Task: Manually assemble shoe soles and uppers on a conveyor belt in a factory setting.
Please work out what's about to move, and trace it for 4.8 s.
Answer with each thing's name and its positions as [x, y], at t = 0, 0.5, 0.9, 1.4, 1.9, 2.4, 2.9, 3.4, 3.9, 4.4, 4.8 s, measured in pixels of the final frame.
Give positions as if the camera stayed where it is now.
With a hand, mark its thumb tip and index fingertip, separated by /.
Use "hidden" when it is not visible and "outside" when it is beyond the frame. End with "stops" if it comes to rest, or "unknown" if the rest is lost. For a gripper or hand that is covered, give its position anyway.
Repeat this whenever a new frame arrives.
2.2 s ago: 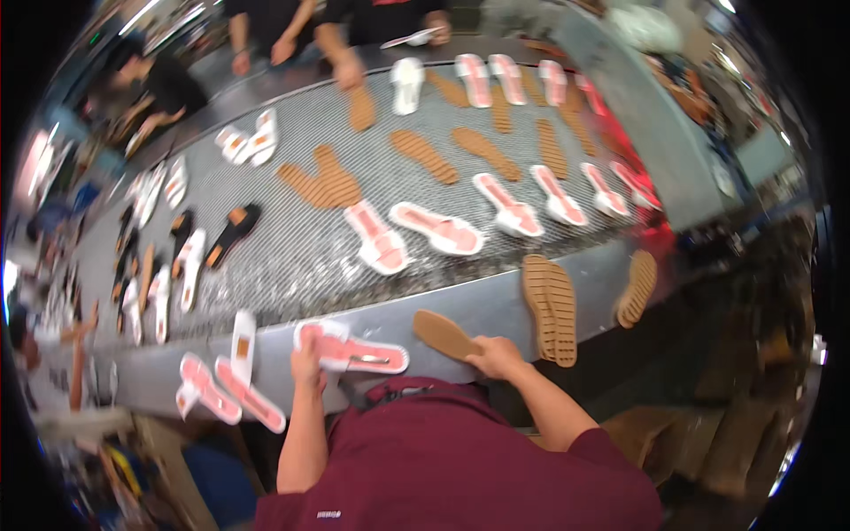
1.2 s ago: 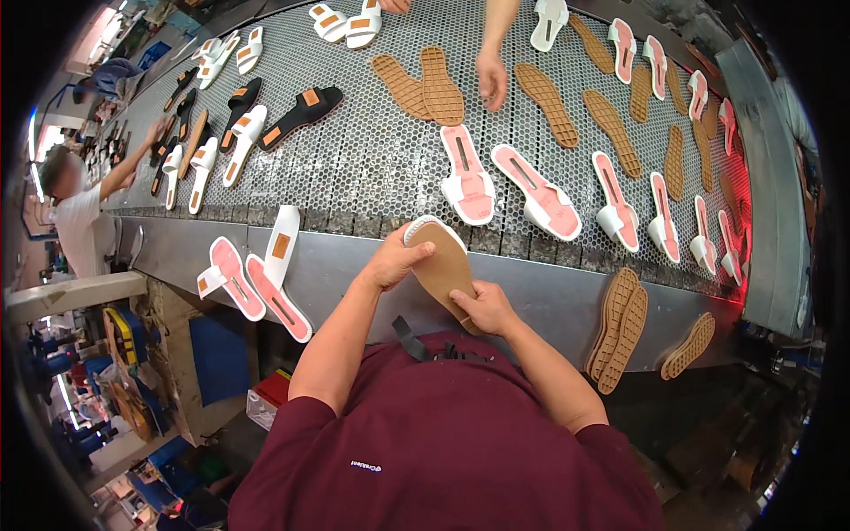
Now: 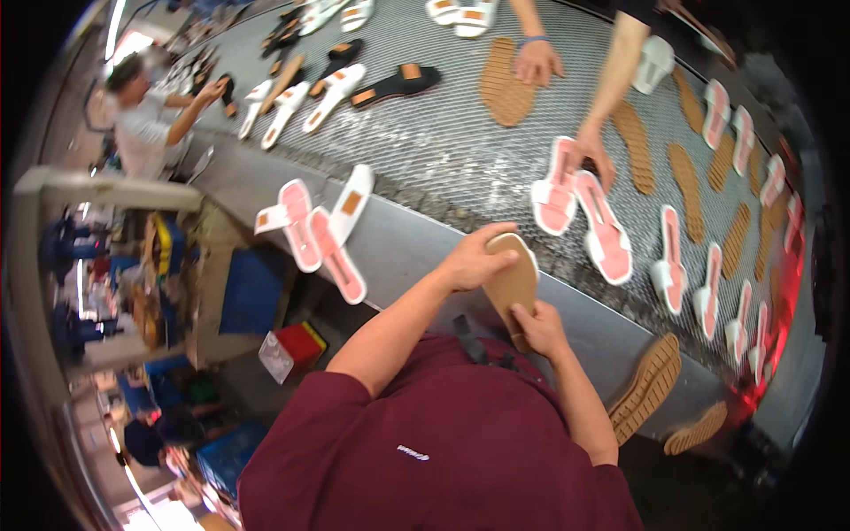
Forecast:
white slide sandal upper with pink underside: [521, 246] [448, 256] [497, 264] [520, 272] [521, 303] [521, 305] [521, 302] [526, 304] [525, 303] [527, 319] [552, 275]
white sandal upper with loose strap: [336, 252] [336, 252] [327, 250] [337, 264] [369, 288] stops
tan rubber sole: [511, 288] [448, 291] [490, 298] [513, 306] [515, 337] [527, 334] [526, 330] [537, 331] [536, 332] [533, 345] [560, 313]
left hand: [513, 250]/[517, 234] [421, 256]/[424, 249] [371, 272]/[359, 257] [366, 294]/[354, 280] [514, 318]/[510, 289] [501, 304]/[492, 294] [561, 366]/[579, 333] [563, 362]/[577, 324] [565, 359]/[580, 324] [577, 366]/[589, 336] [569, 328]/[572, 289]
right hand: [513, 308]/[516, 309] [457, 302]/[470, 303] [497, 308]/[510, 309] [520, 321]/[527, 324] [528, 353]/[534, 355] [566, 352]/[567, 346] [578, 337]/[576, 335] [586, 337]/[568, 339] [579, 339]/[568, 338] [581, 349]/[580, 346] [617, 339]/[620, 319]

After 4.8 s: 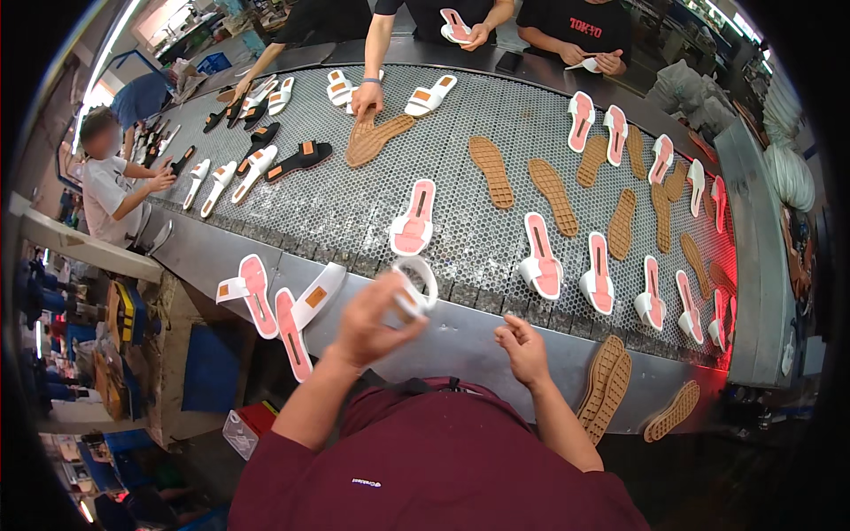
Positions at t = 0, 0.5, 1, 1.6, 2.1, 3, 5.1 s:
white slide sandal upper with pink underside: [413, 288] [313, 177] stops
white slide sandal upper with pink underside: [414, 218] [414, 218] [388, 213] [339, 205] [393, 273] [473, 289] [497, 325]
tan rubber sole: [380, 139] [380, 139] [380, 139] [359, 125] [450, 203] [476, 332] [489, 348]
left hand: [420, 320]/[402, 282] [361, 254]/[359, 262] [360, 241]/[363, 243] [316, 230]/[329, 239] [392, 272]/[398, 269] [469, 301]/[467, 290] [531, 380]/[541, 346]
right hand: [499, 334]/[502, 318] [486, 261]/[508, 239] [468, 171]/[486, 148] [373, 160]/[388, 139] [451, 227]/[450, 216] [479, 346]/[473, 345] [532, 356]/[528, 348]

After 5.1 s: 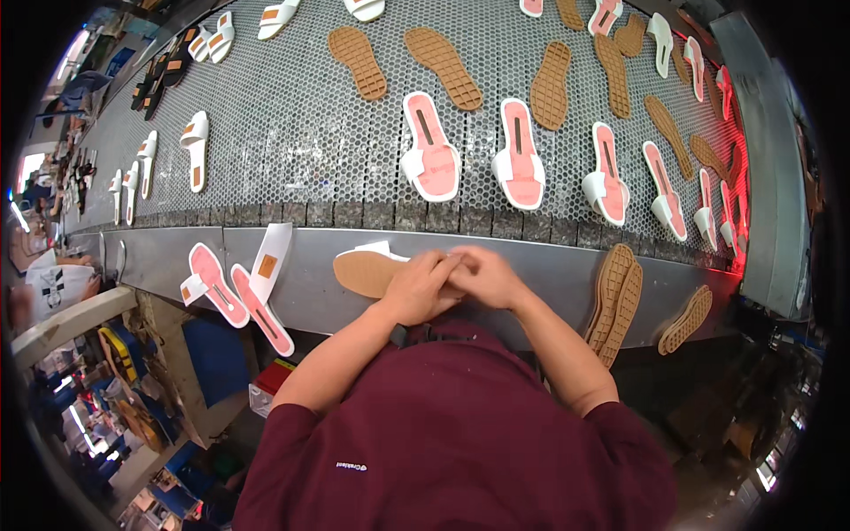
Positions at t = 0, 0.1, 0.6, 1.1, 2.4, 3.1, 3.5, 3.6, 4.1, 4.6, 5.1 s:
white slide sandal upper with pink underside: [388, 251] [391, 256] [394, 258] [396, 259] [210, 151] stops
white slide sandal upper with pink underside: [429, 146] [429, 146] [429, 146] [429, 146] [445, 163] [484, 204] [482, 211] [461, 221] [344, 247] [409, 277] [462, 262]
tan rubber sole: [392, 275] [402, 281] [410, 282] [404, 286] hidden hidden hidden hidden hidden hidden hidden
tan rubber sole: [357, 62] [357, 62] [357, 62] [357, 62] [357, 62] [357, 62] [357, 62] [357, 62] [357, 62] [393, 92] [510, 259]
left hand: [455, 303]/[458, 262] [453, 304]/[455, 261] [463, 302]/[458, 257] [465, 296]/[463, 257] [431, 248]/[449, 242] [435, 247]/[447, 264] [423, 271]/[435, 262] [395, 271]/[404, 256] [312, 253]/[304, 249] [396, 255]/[401, 248] [442, 228]/[447, 224]
right hand: [449, 275]/[449, 262] [469, 263]/[463, 259] [475, 261]/[459, 271] [462, 276]/[461, 262] [456, 184]/[446, 175] [488, 246]/[478, 237] [484, 232]/[469, 231] [468, 244]/[457, 234] [363, 104]/[379, 63] [397, 106]/[394, 94] [514, 278]/[506, 273]

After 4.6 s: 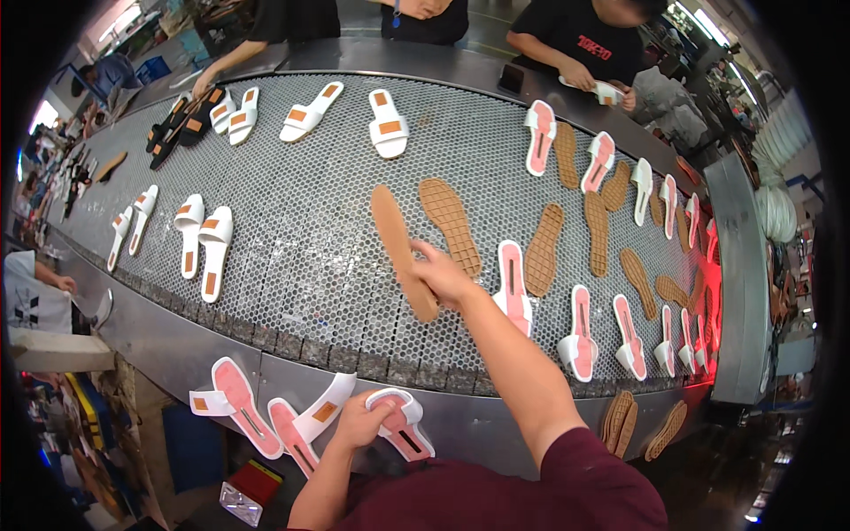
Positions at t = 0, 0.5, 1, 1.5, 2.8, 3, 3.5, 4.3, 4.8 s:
white slide sandal upper with pink underside: [401, 423] [456, 422] [467, 391] [474, 393] [497, 418] [503, 420] [512, 422] [532, 429] [343, 296]
tan rubber sole: [404, 252] [492, 414] [472, 425] [477, 425] [494, 432] [491, 432] [501, 432] [511, 438] hidden
left hand: [391, 406]/[395, 398] [436, 390]/[439, 381] [466, 407]/[457, 385] [469, 401]/[466, 388] [465, 415]/[450, 399] [517, 446]/[525, 419] [532, 442]/[539, 412] [543, 438]/[553, 415] [308, 345]/[266, 344]
right hand: [407, 272]/[404, 253] [493, 427]/[485, 422] [475, 436]/[470, 430] [480, 435]/[474, 430] [522, 437]/[522, 426] [526, 430]/[524, 420] [543, 413]/[529, 422] [542, 430]/[538, 422] [553, 400]/[551, 382]

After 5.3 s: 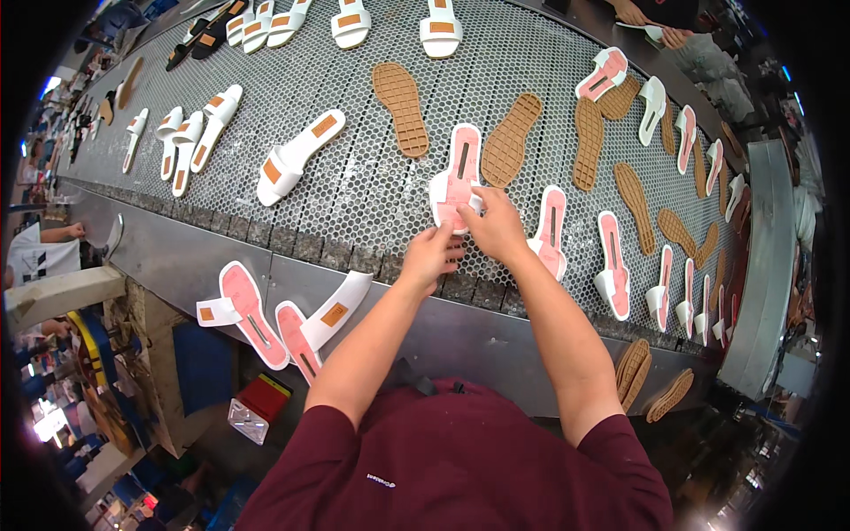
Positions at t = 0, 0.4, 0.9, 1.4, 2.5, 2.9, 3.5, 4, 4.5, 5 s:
white slide sandal upper with pink underside: [457, 179] [435, 249] [425, 289] [420, 333] [516, 320] [528, 323] [549, 348] [571, 352] [594, 360] [606, 370]
tan rubber sole: [400, 109] [400, 109] [400, 109] [422, 126] [496, 349] [502, 350] [507, 354] [515, 351] [532, 357] [536, 362]
left hand: [449, 226]/[451, 230] [400, 267]/[403, 268] [378, 277]/[388, 259] [435, 317]/[439, 307] [495, 324]/[488, 305] [497, 321]/[496, 309] [484, 328]/[483, 318] [540, 380]/[553, 351] [548, 381]/[559, 346] [553, 382]/[559, 347]
right hand: [468, 209]/[481, 191] [454, 223]/[467, 196] [445, 265]/[454, 258] [408, 154]/[429, 123] [497, 361]/[490, 354] [502, 361]/[493, 354] [532, 375]/[529, 364] [552, 362]/[550, 345] [577, 344]/[560, 353] [578, 357]/[564, 359]

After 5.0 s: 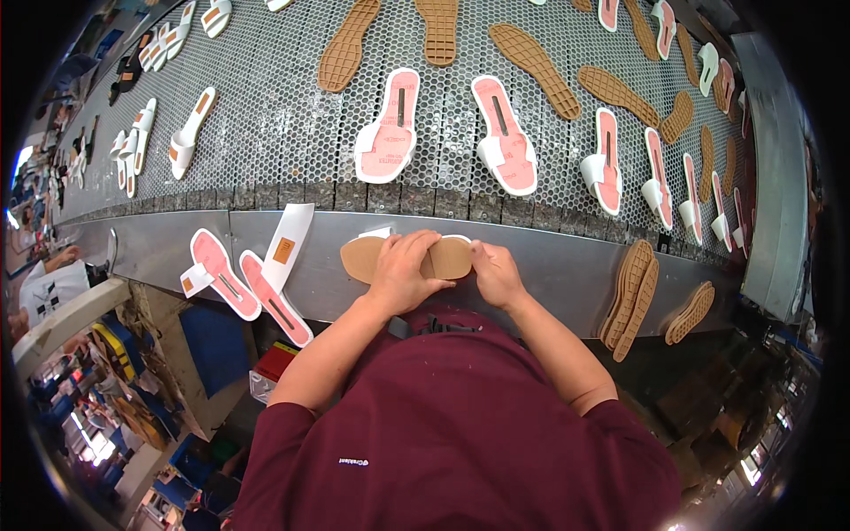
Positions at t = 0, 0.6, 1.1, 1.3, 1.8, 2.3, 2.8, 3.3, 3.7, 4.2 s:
white slide sandal upper with pink underside: [388, 235] [361, 226] [176, 69] stops
white slide sandal upper with pink underside: [388, 127] [388, 127] [388, 127] [386, 122] [400, 118] [419, 170] [397, 204] [364, 221] [409, 240] [430, 259]
tan rubber sole: [347, 44] [347, 44] [347, 44] [347, 44] [347, 44] [347, 44] [347, 44] [347, 44] [368, 86] [379, 140]
left hand: [448, 285]/[437, 239] [449, 282]/[434, 234] [329, 182]/[331, 185] [383, 166]/[390, 167] [391, 189]/[395, 173] [382, 201]/[379, 184] [357, 206]/[366, 196] [350, 211]/[357, 203] [386, 236]/[391, 230] [389, 231]/[396, 230]
right hand: [462, 248]/[453, 254] [474, 257]/[467, 237] [432, 147]/[444, 136] [413, 141]/[414, 139] [413, 141]/[404, 146] [426, 186]/[418, 178] [428, 199]/[433, 165] [361, 108]/[374, 62] [340, 145]/[337, 115] [409, 156]/[403, 145]

